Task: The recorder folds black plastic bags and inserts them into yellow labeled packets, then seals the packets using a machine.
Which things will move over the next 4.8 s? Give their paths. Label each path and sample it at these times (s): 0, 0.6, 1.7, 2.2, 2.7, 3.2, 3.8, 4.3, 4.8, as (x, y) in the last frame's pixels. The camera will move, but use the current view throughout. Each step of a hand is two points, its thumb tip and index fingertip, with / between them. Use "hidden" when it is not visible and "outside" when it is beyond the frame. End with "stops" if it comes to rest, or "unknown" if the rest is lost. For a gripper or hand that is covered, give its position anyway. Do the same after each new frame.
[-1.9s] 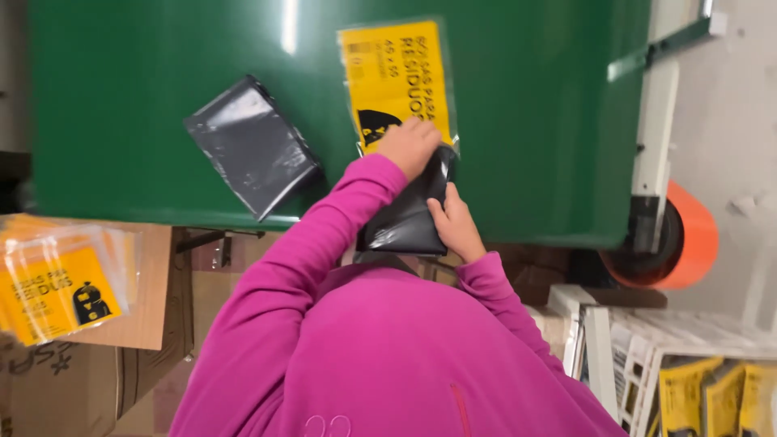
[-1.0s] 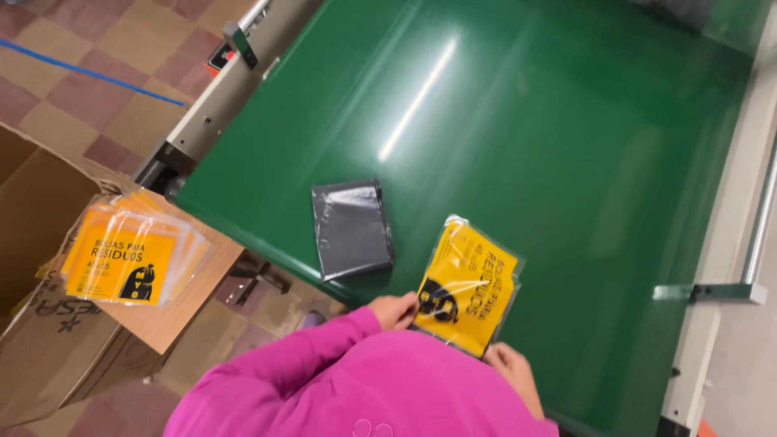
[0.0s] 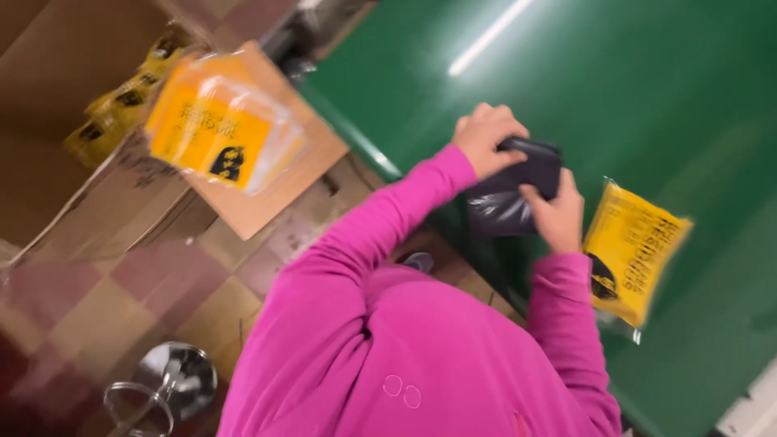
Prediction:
folded black plastic bag: (512, 188) (512, 188) (512, 249) (464, 217) (461, 209) (466, 216) (460, 204) (508, 203) (710, 186)
yellow labeled packet: (216, 136) (207, 126) (505, 107) (522, 106) (502, 102) (512, 108) (523, 117) (542, 170) (736, 180)
left hand: (513, 154)/(511, 138) (258, 163)/(249, 162) (499, 171)/(496, 162) (515, 179)/(519, 174) (449, 159)/(439, 144) (506, 177)/(516, 173) (448, 146)/(447, 135) (468, 153)/(472, 147) (657, 136)/(663, 123)
right hand: (523, 187)/(546, 167) (520, 192)/(528, 191) (538, 265)/(538, 252) (494, 218)/(505, 205) (528, 175)/(521, 179) (525, 176)/(521, 174) (526, 189)/(521, 196) (582, 210)/(574, 222) unknown

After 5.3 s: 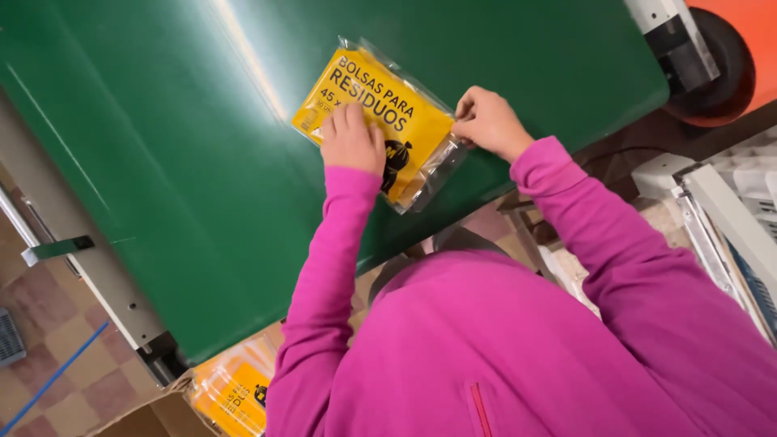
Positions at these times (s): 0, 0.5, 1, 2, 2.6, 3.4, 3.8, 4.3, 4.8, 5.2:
yellow labeled packet: (386, 121) (386, 121) (377, 126) (616, 301) (619, 255) (650, 262) (650, 265) (656, 261) stops
yellow labeled packet: (376, 124) (381, 119) (366, 138) (636, 340) (702, 348) (756, 367) (738, 357) (729, 353) stops
white heat sealer arm with black handle: (736, 243) (736, 243) (736, 243) (736, 243) (736, 243) (736, 243) (736, 243) (736, 243) (764, 291) (737, 271)
left hand: (376, 131)/(360, 115) (431, 131)/(377, 93) (418, 163)/(374, 119) (632, 290)/(636, 282) (668, 218)/(649, 213) (686, 268)/(696, 237) (689, 280)/(716, 226) (679, 330)/(723, 299) (685, 348)/(732, 321) (686, 341)/(722, 311)
right hand: (455, 130)/(462, 121) (462, 134)/(471, 125) (446, 133)/(448, 136) (677, 352)/(674, 342) (729, 345)/(739, 343) (720, 321)/(764, 321) (696, 300)/(745, 286) (760, 346)/outside outside outside

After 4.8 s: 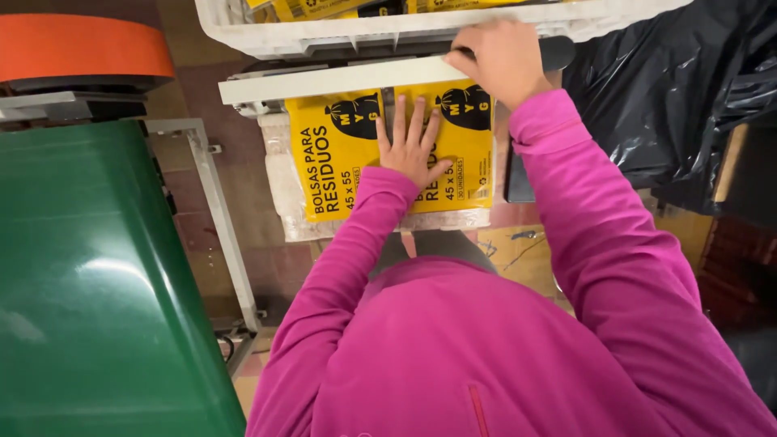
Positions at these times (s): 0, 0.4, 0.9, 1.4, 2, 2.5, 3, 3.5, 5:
white heat sealer arm with black handle: (398, 73) (386, 76) (393, 77) (386, 82) (385, 76) (385, 77) (382, 78) (382, 78) (389, 75)
left hand: (450, 161)/(434, 107) (441, 157)/(423, 109) (369, 126)/(325, 102) (372, 142)/(318, 117) (356, 192)/(302, 176) (486, 162)/(451, 109) (475, 187)/(431, 133) (466, 197)/(426, 150) (370, 212)/(324, 182)

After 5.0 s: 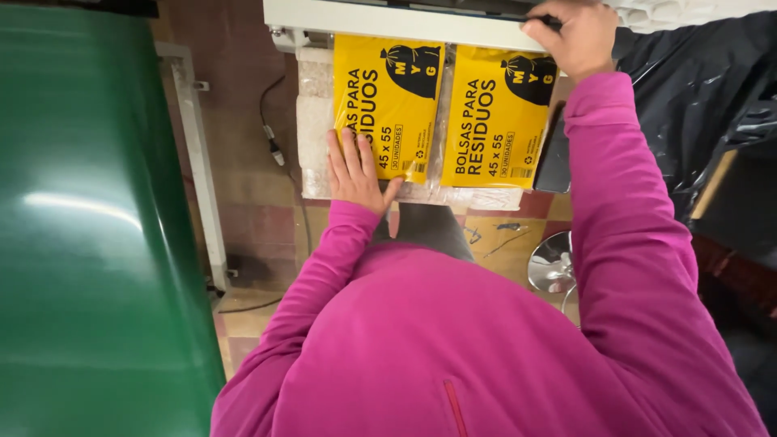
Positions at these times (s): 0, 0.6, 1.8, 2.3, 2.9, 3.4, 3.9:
yellow labeled packet: (386, 109) (392, 108) (394, 117) (385, 118) outside hidden hidden
yellow labeled packet: (498, 119) (498, 119) (497, 123) (431, 157) outside hidden hidden
white heat sealer arm with black handle: (447, 28) (450, 26) (462, 11) stops
left hand: (401, 177)/(358, 135) (388, 149)/(330, 117) (381, 127)/(358, 110) (395, 144)/(373, 121) (533, 145)/(529, 56) (264, 346)/(214, 362) outside
right hand: (532, 28)/(536, 19) (530, 28)/(536, 22) (525, 107)/(537, 96) (462, 140)/(468, 123) outside outside outside

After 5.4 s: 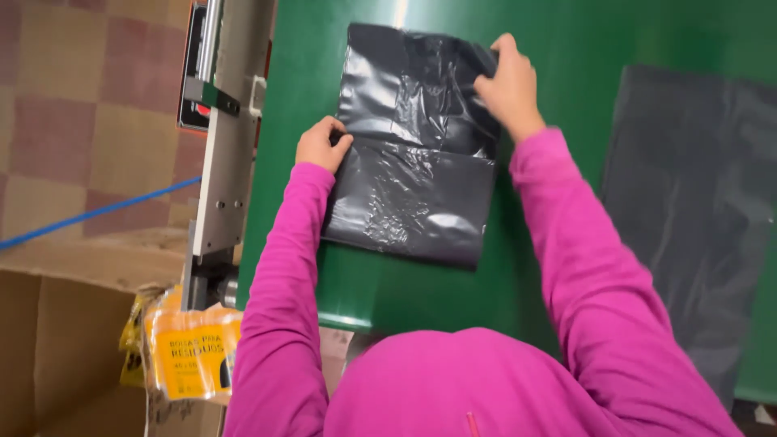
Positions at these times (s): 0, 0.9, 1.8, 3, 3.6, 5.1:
black plastic bag: (413, 148) (398, 214) (444, 251) (436, 250) stops
black plastic bag: (692, 225) (692, 225) (692, 225) (653, 225) (673, 272) (688, 326)
left hand: (350, 137)/(341, 130) (371, 233)/(361, 181) (421, 221)/(401, 192) (563, 217)/(559, 203) (559, 221)/(547, 217) (661, 276)/(638, 254)
right hand: (480, 84)/(492, 60) (423, 210)/(458, 172) (499, 348)/(485, 336) (715, 154)/(753, 120) (751, 310)/(752, 297) (716, 349)/(742, 345)

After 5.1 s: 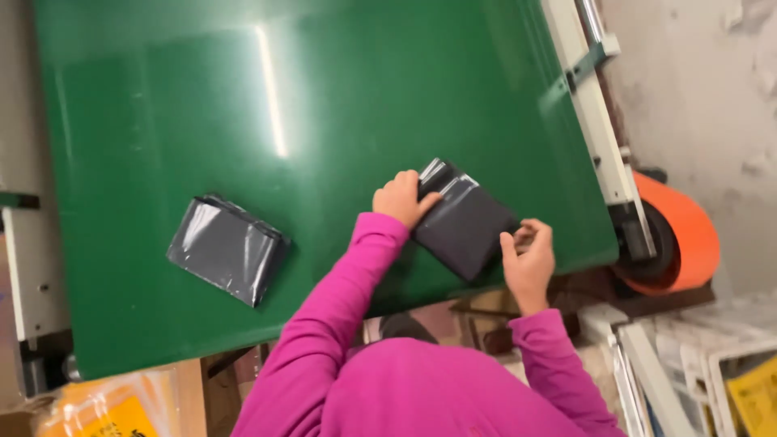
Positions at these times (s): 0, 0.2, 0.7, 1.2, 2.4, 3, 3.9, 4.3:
black plastic bag: (464, 222) (453, 230) (428, 231) (439, 222) (434, 274) (384, 270) (359, 205) hidden
yellow labeled packet: (109, 419) (109, 419) (109, 419) (117, 435) (334, 183) (319, 188) (328, 180) (313, 228)
left hand: (437, 191)/(414, 182) (443, 196)/(423, 197) (173, 416)/(167, 418) (149, 413)/(150, 414) (380, 222)/(374, 215) (366, 249)/(355, 238) (323, 217)/(317, 217) (215, 228)/(197, 216)
right hand: (498, 232)/(518, 219) (448, 208)/(459, 171) (438, 230)/(453, 211) (452, 217)/(461, 210) (461, 276)/(458, 258) (408, 244)/(415, 231) (414, 184)/(418, 199) (329, 235)/(338, 216)

